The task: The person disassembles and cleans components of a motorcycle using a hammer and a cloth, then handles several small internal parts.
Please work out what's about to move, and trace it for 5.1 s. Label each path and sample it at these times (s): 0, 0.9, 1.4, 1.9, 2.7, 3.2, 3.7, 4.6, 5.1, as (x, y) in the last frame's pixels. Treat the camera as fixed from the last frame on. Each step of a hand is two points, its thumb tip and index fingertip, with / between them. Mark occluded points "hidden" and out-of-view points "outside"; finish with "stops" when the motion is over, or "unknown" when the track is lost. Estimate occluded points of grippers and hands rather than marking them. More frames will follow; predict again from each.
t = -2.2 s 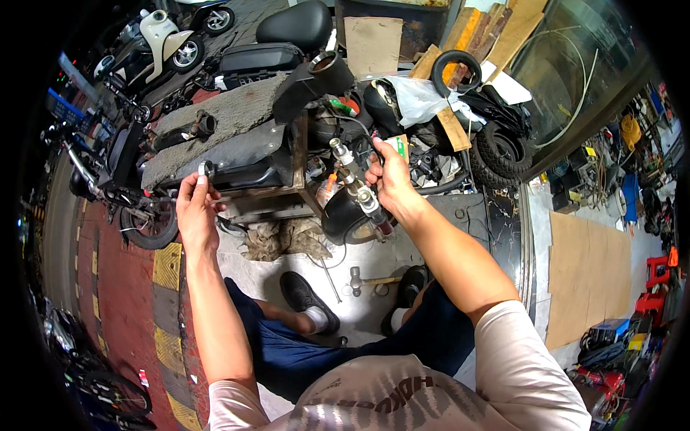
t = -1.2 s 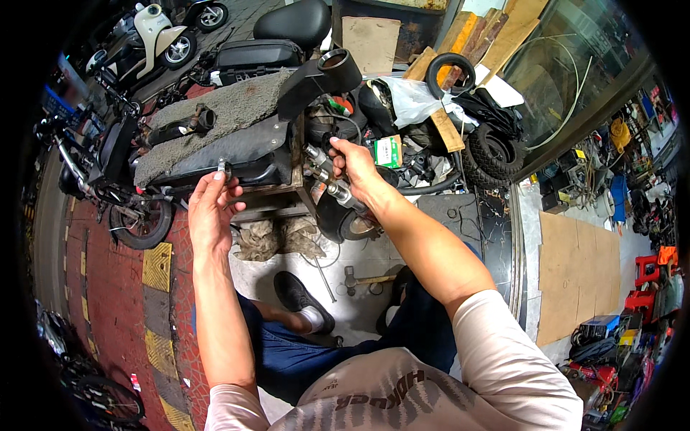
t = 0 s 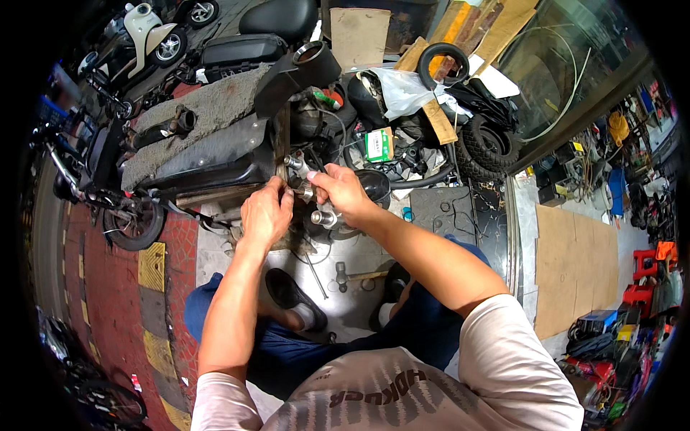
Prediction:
front fork assembly with wheel and black fender: (329, 200) (337, 199) (346, 191) (347, 188) (328, 207) (325, 209) (324, 210) (321, 212) (315, 213)
right hand: (309, 174)/(319, 184) (305, 184)/(310, 190) (293, 186)/(295, 187) (290, 183)/(294, 184) (304, 182)/(314, 192) (308, 181)/(318, 190) (310, 181)/(321, 191) stops

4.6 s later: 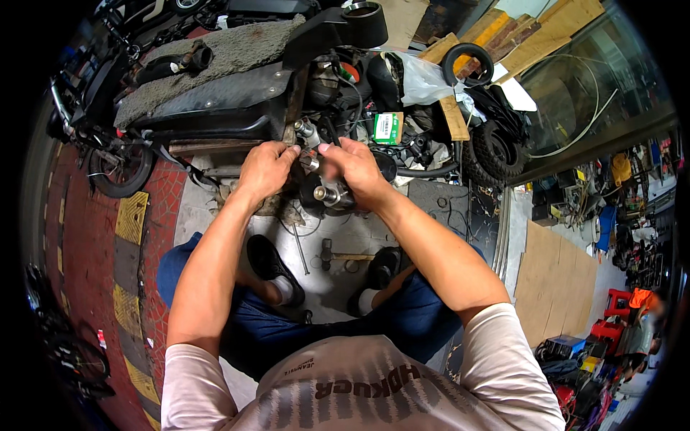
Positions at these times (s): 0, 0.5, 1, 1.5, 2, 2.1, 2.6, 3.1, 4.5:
front fork assembly with wheel and black fender: (326, 181) (319, 182) (315, 180) (314, 175) (319, 170) (322, 177) (345, 171) (351, 169) (360, 168)
small steel bearing ring: hidden hidden (269, 177) (256, 181) (286, 212) (294, 224) (302, 209) (306, 204) (308, 191)
long rusty metal rod: hidden (293, 158) (286, 159) (273, 155) (284, 171) (282, 186) (316, 202) (322, 208) (337, 184)
left hand: (296, 148)/(287, 161) (285, 144)/(285, 165) (271, 149)/(276, 169) (258, 148)/(265, 170) (278, 187)/(286, 201) (284, 199)/(293, 212) (301, 185)/(303, 208) (302, 178)/(319, 195) (307, 175)/(320, 178)
right hand: (321, 147)/(328, 158) (325, 146)/(333, 156) (331, 141)/(335, 150) (333, 142)/(334, 149) (341, 145)/(345, 129) (357, 141)/(354, 133) (396, 153)/(387, 154) (388, 159)/(378, 161) (410, 127)/(398, 133)

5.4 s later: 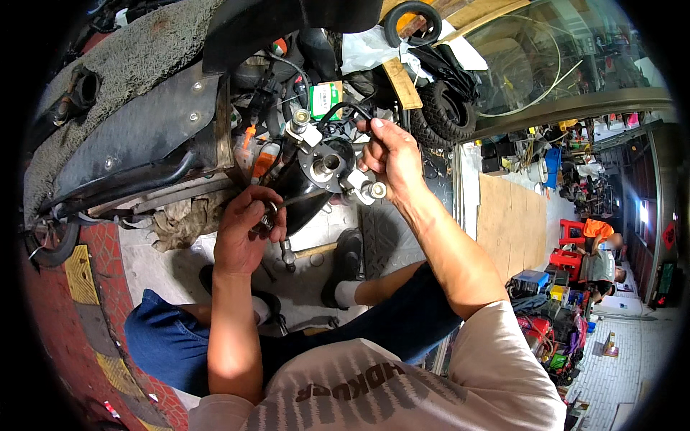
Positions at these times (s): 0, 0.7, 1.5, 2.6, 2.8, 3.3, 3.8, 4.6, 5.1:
front fork assembly with wheel and black fender: (318, 172) (307, 186) (302, 189) (285, 176) (280, 173) (283, 174) (281, 173) (281, 178) (279, 184)
small steel bearing ring: (267, 217) hidden hidden (110, 274) (40, 212) hidden hidden hidden hidden
long rusty metal rod: (299, 198) (276, 204) (265, 200) (164, 172) (76, 87) (118, 73) (148, 68) hidden hidden
left hand: (257, 204)/(274, 197) (242, 219)/(256, 207) (230, 212)/(242, 205) (136, 225)/(133, 207) (68, 134)/(68, 118) (170, 74)/(166, 52) (146, 128)/(132, 105) (178, 24)/(173, 14) (187, 66)/(181, 60)
right hand: (376, 119)/(361, 128) (359, 144)/(345, 150) (345, 157)/(332, 166) (287, 114)/(283, 121) (279, 116)/(276, 115) (278, 122)/(276, 119) (281, 119)/(277, 117) (281, 123)/(277, 121) (277, 131)/(273, 126)

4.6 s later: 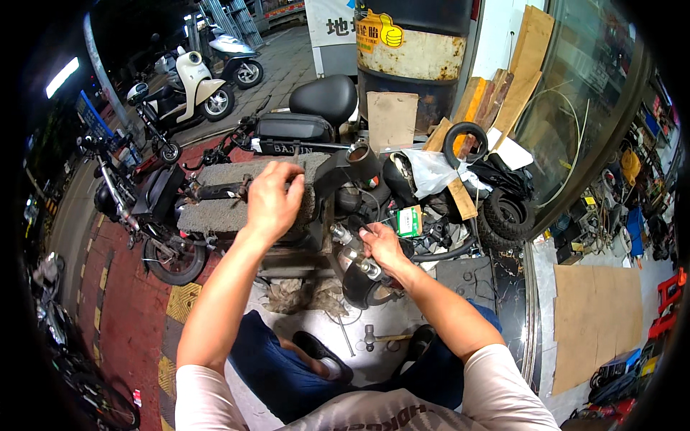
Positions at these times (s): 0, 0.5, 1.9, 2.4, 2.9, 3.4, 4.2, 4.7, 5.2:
front fork assembly with wheel and black fender: (361, 267) (359, 270) (387, 262) (375, 272) (380, 276) (422, 226) (421, 228) (416, 242) (378, 267)
left hand: (300, 177)/(297, 171) (305, 193)/(302, 190) (357, 229)/(354, 245) (361, 239)/(358, 258) (346, 289)/(346, 304) (387, 297)/(395, 305) (377, 291)/(382, 297) (382, 226)/(380, 243) (372, 232)/(361, 249)
right hand: (361, 231)/(360, 231) (358, 236)/(358, 234) (428, 277)/(423, 283) (402, 288)/(387, 292) (420, 277)/(408, 271) (473, 203)/(474, 188) (470, 219)/(477, 199) (450, 249)/(445, 250) (398, 286)/(390, 292)

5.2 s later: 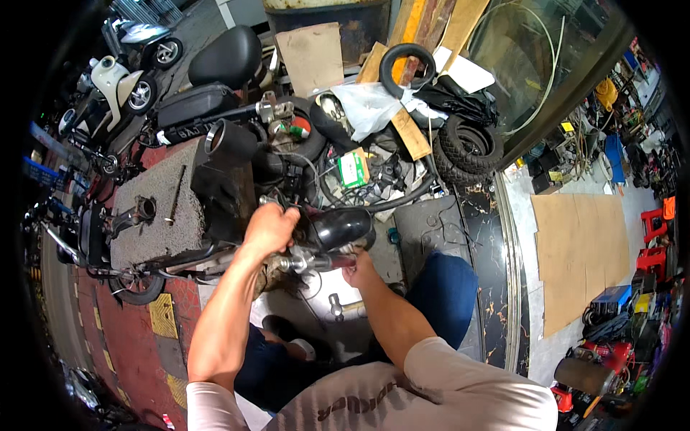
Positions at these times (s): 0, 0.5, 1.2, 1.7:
front fork assembly with wheel and black fender: (323, 237) (328, 226) (314, 217) (314, 218)
left hand: (297, 210)/(290, 232) (292, 211)/(283, 234) (266, 231)/(260, 232) (265, 228)/(273, 242)
right hand: (355, 247)/(349, 254) (366, 234)/(357, 234) (353, 232)/(345, 240) (356, 228)/(345, 240)

